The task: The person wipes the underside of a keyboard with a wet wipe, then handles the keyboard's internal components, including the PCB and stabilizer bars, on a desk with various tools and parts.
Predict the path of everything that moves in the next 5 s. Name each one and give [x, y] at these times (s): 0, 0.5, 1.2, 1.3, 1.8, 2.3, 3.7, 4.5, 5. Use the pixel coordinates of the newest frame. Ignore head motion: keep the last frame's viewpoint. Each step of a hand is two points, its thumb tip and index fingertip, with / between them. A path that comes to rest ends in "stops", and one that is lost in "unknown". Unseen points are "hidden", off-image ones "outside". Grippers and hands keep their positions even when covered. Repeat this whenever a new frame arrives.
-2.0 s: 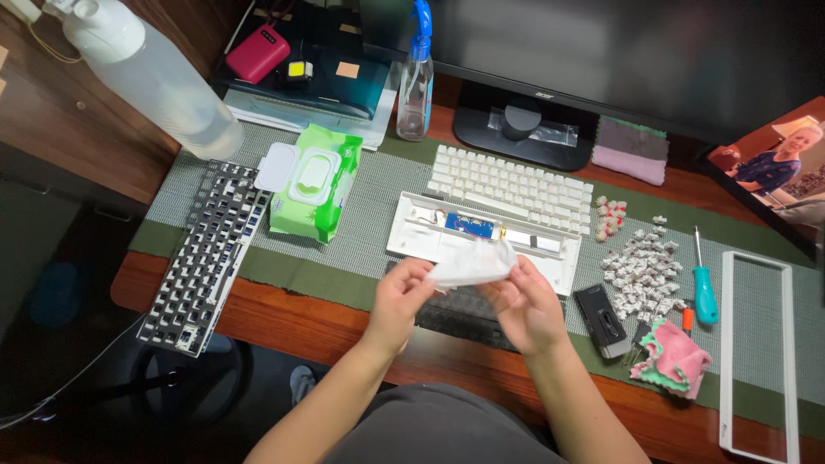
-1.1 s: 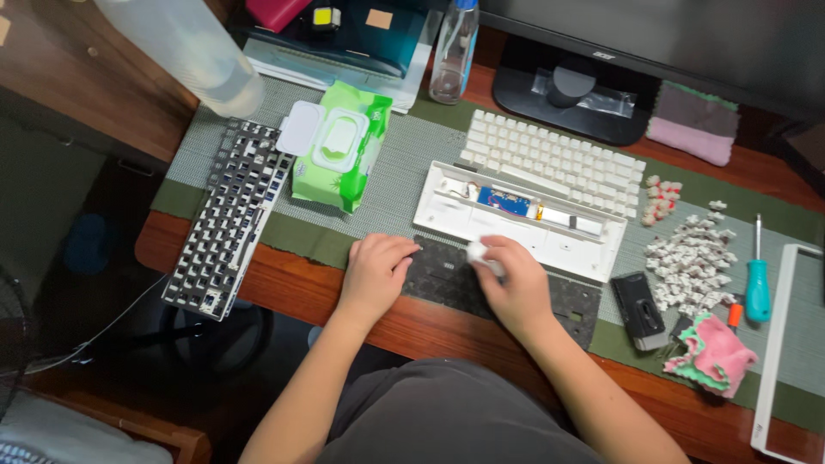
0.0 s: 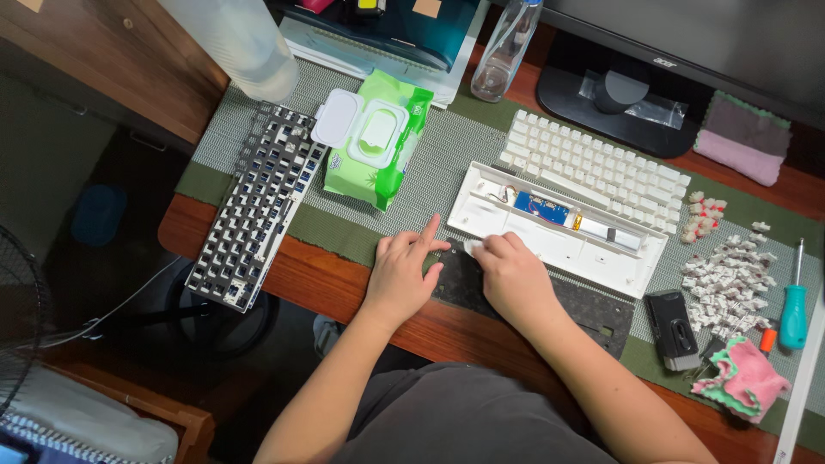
white wet wipe: [473, 246] [449, 262] [451, 288] [464, 275] [480, 323] [463, 328] [561, 295] [554, 292] [508, 297]
left hand: [440, 268]/[436, 214] [437, 284]/[437, 218] [436, 284]/[439, 220] [436, 283]/[440, 220] [441, 287]/[442, 223] [434, 284]/[443, 224] [457, 293]/[463, 247] [470, 297]/[488, 263] [476, 308]/[503, 274]
right hand: [491, 270]/[474, 252] [471, 286]/[447, 268] [473, 307]/[450, 295] [491, 289]/[463, 275] [502, 333]/[475, 327] [487, 340]/[462, 331] [571, 300]/[556, 289] [575, 305]/[557, 286] [529, 312]/[511, 299]

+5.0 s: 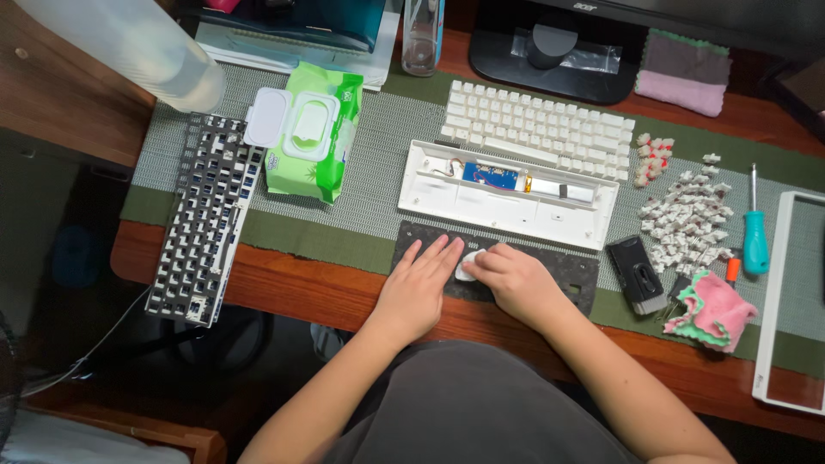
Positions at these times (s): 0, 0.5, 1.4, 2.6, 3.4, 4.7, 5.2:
white wet wipe: [468, 267] [444, 293] [494, 296] [566, 307] [507, 256] [560, 262] [567, 274]
left hand: [438, 283]/[458, 244] [438, 278]/[457, 242] [433, 279]/[456, 241] [507, 289]/[507, 244] [497, 280]/[494, 238] [527, 296]/[535, 253] [532, 296]/[545, 257]
right hand: [491, 277]/[470, 268] [468, 295]/[444, 287] [523, 310]/[496, 299] [582, 315]/[565, 306] [528, 274]/[507, 255] [576, 278]/[567, 255] [586, 292]/[569, 270]

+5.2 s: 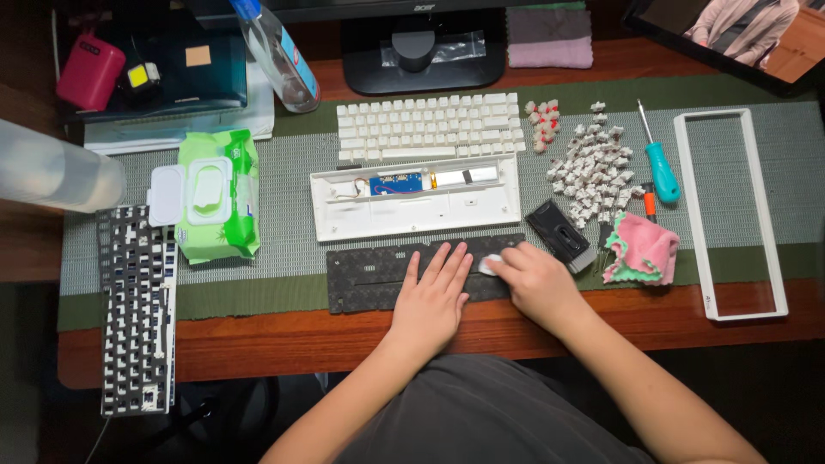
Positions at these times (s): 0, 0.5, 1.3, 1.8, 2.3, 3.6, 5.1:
white wet wipe: [489, 264] [500, 281] [485, 281] [513, 258] [511, 266] [380, 267] [263, 184]
black keyboard foam sheet: [421, 273] [421, 273] [421, 273] [421, 273] [421, 273] [421, 273] [405, 274]
left hand: [465, 294]/[467, 253] [466, 292]/[468, 250] [467, 291]/[469, 251] [486, 293]/[493, 254] [486, 292]/[492, 253] [352, 291]/[345, 277] [306, 277]/[302, 263]
right hand: [511, 277]/[488, 260] [514, 301]/[499, 277] [498, 307]/[484, 279] [525, 286]/[515, 254] [527, 293]/[512, 264] [367, 284]/[364, 277] [486, 247]/[478, 232]

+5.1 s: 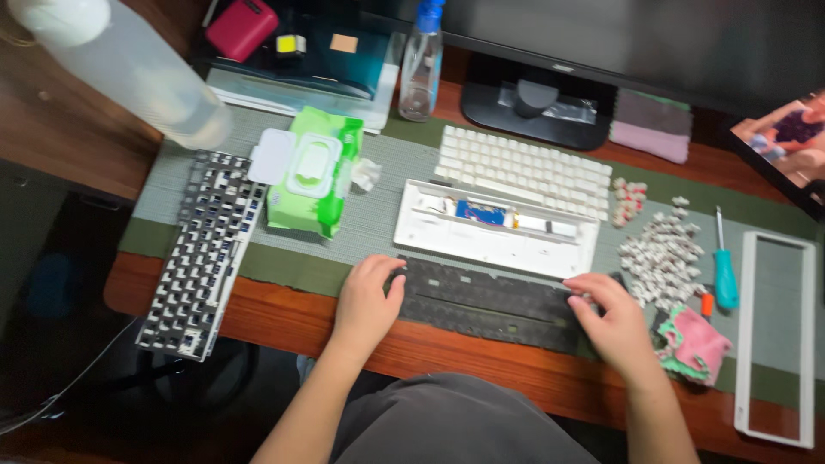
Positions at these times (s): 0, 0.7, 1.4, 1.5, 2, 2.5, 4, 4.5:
black keyboard foam sheet: [485, 303] [487, 305] [475, 301] [477, 292] [490, 272] [493, 228] stops
left hand: [400, 278]/[399, 263] [405, 288]/[397, 271] [366, 283]/[358, 267] [373, 282]/[382, 275] [399, 264]/[404, 243] [406, 215]/[411, 186] [421, 211]/[428, 180] [418, 214]/[424, 183]
right hand: [573, 302]/[569, 285] [577, 330]/[582, 313] [593, 331]/[594, 311] [587, 318]/[587, 302] [591, 302]/[595, 282] [587, 256]/[592, 233] stops

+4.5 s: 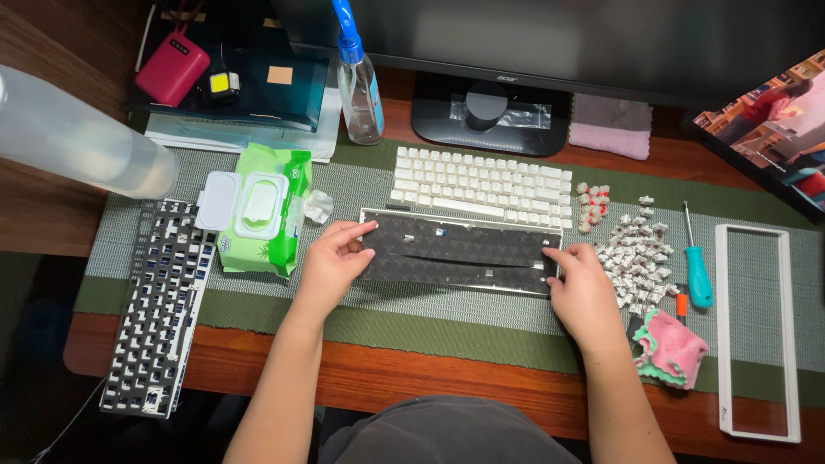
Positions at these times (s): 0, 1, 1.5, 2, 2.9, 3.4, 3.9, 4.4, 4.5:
left hand: [372, 255]/[375, 224] [374, 260]/[378, 228] [373, 258]/[378, 226] [372, 264]/[378, 226] [371, 259]/[385, 241] [366, 257]/[377, 230] [368, 260]/[377, 231] [381, 262]/[387, 239] [387, 259]/[379, 229]
right hand: [551, 281]/[547, 253] [465, 301]/[458, 277] [468, 304]/[452, 280] [465, 302]/[451, 280] [438, 259]/[432, 243] [406, 229]/[400, 216] [419, 233]/[412, 225] [410, 242]/[406, 230] [414, 245]/[405, 234]

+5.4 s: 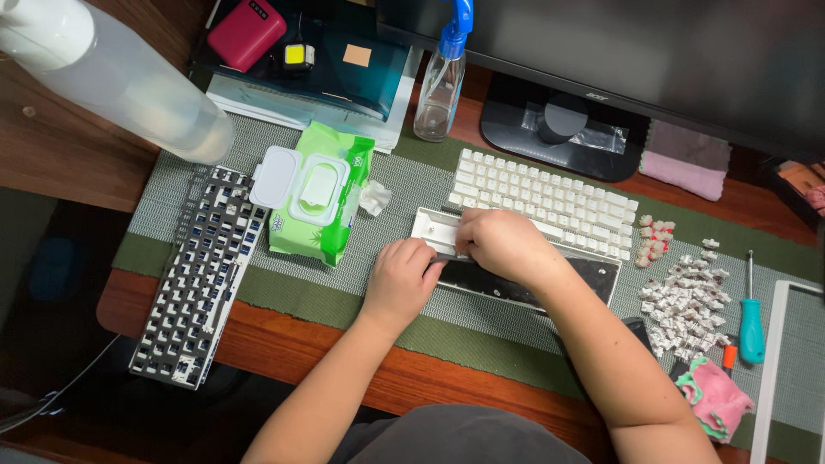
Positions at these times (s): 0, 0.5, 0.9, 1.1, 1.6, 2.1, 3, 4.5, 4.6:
black keyboard foam sheet: [513, 281] [508, 276] [535, 274] [511, 268] [510, 275] [517, 277] [515, 273] [505, 274] [506, 273]
left hand: [441, 267]/[432, 259] [434, 257]/[427, 232] [435, 265]/[438, 254] [442, 268]/[444, 259] [473, 264]/[477, 245] [472, 257]/[474, 249] [473, 257]/[476, 236] [474, 275]/[495, 258] [473, 276]/[496, 258]
right hand: [471, 247]/[466, 251] [474, 256]/[471, 246] [452, 251]/[454, 246] [519, 225]/[515, 214] [512, 262]/[509, 254] [492, 247]/[483, 247] [508, 238]/[491, 230] [506, 256]/[510, 255] [513, 259]/[514, 254]

